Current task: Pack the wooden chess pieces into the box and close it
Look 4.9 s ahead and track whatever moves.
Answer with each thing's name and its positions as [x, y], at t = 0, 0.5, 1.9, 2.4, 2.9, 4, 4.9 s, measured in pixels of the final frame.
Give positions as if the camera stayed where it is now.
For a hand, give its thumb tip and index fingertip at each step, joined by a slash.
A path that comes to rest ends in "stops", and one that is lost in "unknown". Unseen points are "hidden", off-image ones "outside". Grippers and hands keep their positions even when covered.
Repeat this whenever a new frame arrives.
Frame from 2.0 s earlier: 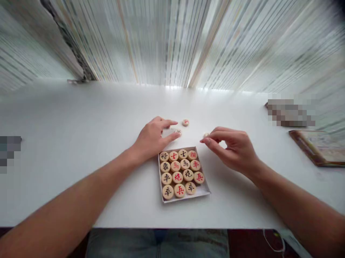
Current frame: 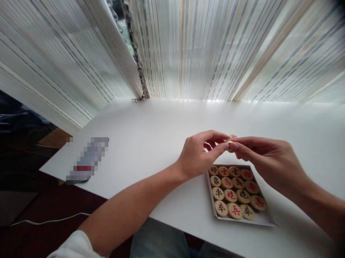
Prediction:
round wooden chess piece with black character: [229, 145] [239, 143] [242, 145] [243, 146] [244, 149] [248, 151] [248, 151]
left hand: [234, 145]/[233, 140] [239, 143]/[239, 143] [244, 149]/[242, 145] [244, 150]/[246, 142] [243, 161]/[248, 146] [244, 158]/[251, 147] [246, 161]/[251, 148]
right hand: [230, 148]/[228, 146] [241, 142]/[233, 143] [241, 149]/[235, 145] [243, 147]/[243, 160] [236, 156]/[238, 161] [239, 160]/[241, 158] [244, 155]/[239, 161]

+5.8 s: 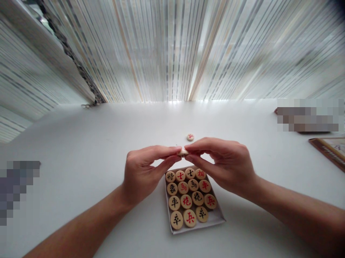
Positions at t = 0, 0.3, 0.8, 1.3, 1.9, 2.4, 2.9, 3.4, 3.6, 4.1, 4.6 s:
round wooden chess piece with black character: [183, 152] [183, 153] [182, 152] [182, 156] [183, 157] [183, 158] [186, 163] [185, 163] [183, 159] [181, 153] [185, 158]
left hand: [179, 160]/[183, 150] [181, 160]/[183, 149] [182, 158]/[182, 149] [187, 168]/[187, 149] [191, 177]/[193, 164] [192, 174]/[188, 153] [191, 171]/[189, 156] [191, 176]/[190, 159] [188, 170]/[187, 153] [181, 160]/[180, 156] [180, 161]/[182, 162]
right hand: [186, 158]/[182, 153] [185, 159]/[181, 147] [182, 161]/[177, 149] [180, 160]/[186, 171] [177, 170]/[185, 170] [183, 165]/[181, 162] [180, 180]/[186, 167] [182, 171]/[182, 169] [181, 166]/[180, 166] [180, 167]/[175, 152] [181, 169]/[180, 158]

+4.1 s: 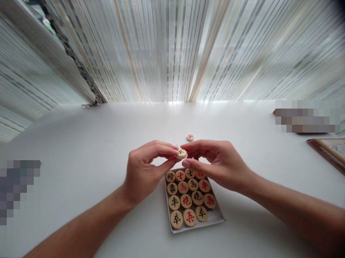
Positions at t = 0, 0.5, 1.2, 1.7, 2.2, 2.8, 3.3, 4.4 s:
round wooden chess piece with black character: [182, 153] [185, 158] [184, 156] [185, 156] [197, 162] [207, 217] [205, 217] [203, 215]
left hand: [181, 160]/[181, 156] [180, 161]/[182, 162] [187, 166]/[179, 153] [176, 149]/[175, 148] [173, 148]/[171, 148] [174, 150]/[175, 150] stops
right hand: [180, 167]/[175, 152] [181, 169]/[180, 158] [183, 163]/[184, 158] [186, 160]/[186, 157] [197, 170]/[198, 165] [209, 222]/[210, 217] [208, 223]/[208, 217] [210, 222]/[207, 224]

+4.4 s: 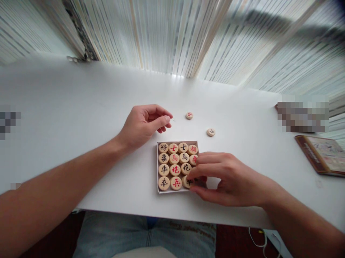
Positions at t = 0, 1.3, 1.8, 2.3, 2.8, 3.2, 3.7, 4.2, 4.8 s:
round wooden chess piece with black character: [211, 133] [211, 133] [211, 133] [211, 133] [211, 133] [211, 133] [211, 130] [212, 131] [175, 121]
left hand: [172, 120]/[172, 120] [172, 120]/[172, 120] [172, 120]/[172, 120] [172, 118]/[171, 119] [172, 115]/[170, 116] [170, 116]/[169, 116] [169, 116]/[170, 116] [172, 119]/[172, 119] [180, 125]/[183, 126]
right hand: [194, 187]/[191, 188] [202, 178]/[204, 180] [203, 177]/[207, 179] [208, 167]/[222, 168] [220, 120]/[220, 123] [214, 123]/[213, 123] [210, 135]/[205, 127] [208, 133]/[211, 130] [175, 123]/[177, 120]

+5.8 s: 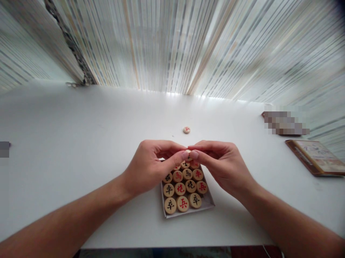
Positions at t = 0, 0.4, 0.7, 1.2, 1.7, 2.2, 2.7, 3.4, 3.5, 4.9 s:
round wooden chess piece with black character: [188, 154] [189, 151] [191, 153] [192, 155] [194, 154] [195, 158] [195, 157] [193, 150] [193, 150] [190, 152]
left hand: [192, 157]/[194, 154] [195, 162]/[194, 146] [197, 164]/[195, 151] [193, 162]/[197, 149] [192, 161]/[199, 150] [196, 171]/[205, 156] [194, 167]/[201, 151] [190, 160]/[193, 150] [189, 159]/[192, 149] [194, 161]/[194, 143]
right hand: [189, 157]/[189, 151] [189, 158]/[187, 144] [189, 165]/[190, 147] [191, 153]/[190, 152] [189, 170]/[192, 153] [190, 168]/[195, 158] [196, 155]/[190, 152] [193, 158]/[196, 149] [193, 158]/[194, 149] [193, 153]/[193, 163]

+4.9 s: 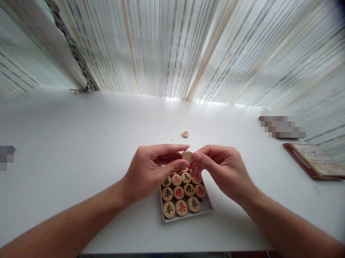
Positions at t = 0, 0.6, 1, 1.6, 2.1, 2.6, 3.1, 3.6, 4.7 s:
round wooden chess piece with black character: [188, 157] [193, 166] [192, 167] [192, 166] [191, 162] [189, 155] [190, 155] [188, 156] [211, 189]
left hand: [191, 165]/[191, 147] [194, 174]/[199, 163] [194, 177]/[202, 164] [193, 177]/[197, 161] [194, 175]/[194, 155] [188, 162]/[190, 154] [187, 160]/[189, 150] [189, 159]/[190, 152] [176, 145]/[176, 146]
right hand: [190, 158]/[190, 167] [182, 179]/[191, 168] [184, 174]/[194, 170] [185, 186]/[193, 168] [190, 166]/[193, 166] [186, 168]/[187, 158] [185, 167]/[188, 154] [187, 164]/[183, 154] [211, 196]/[208, 188]

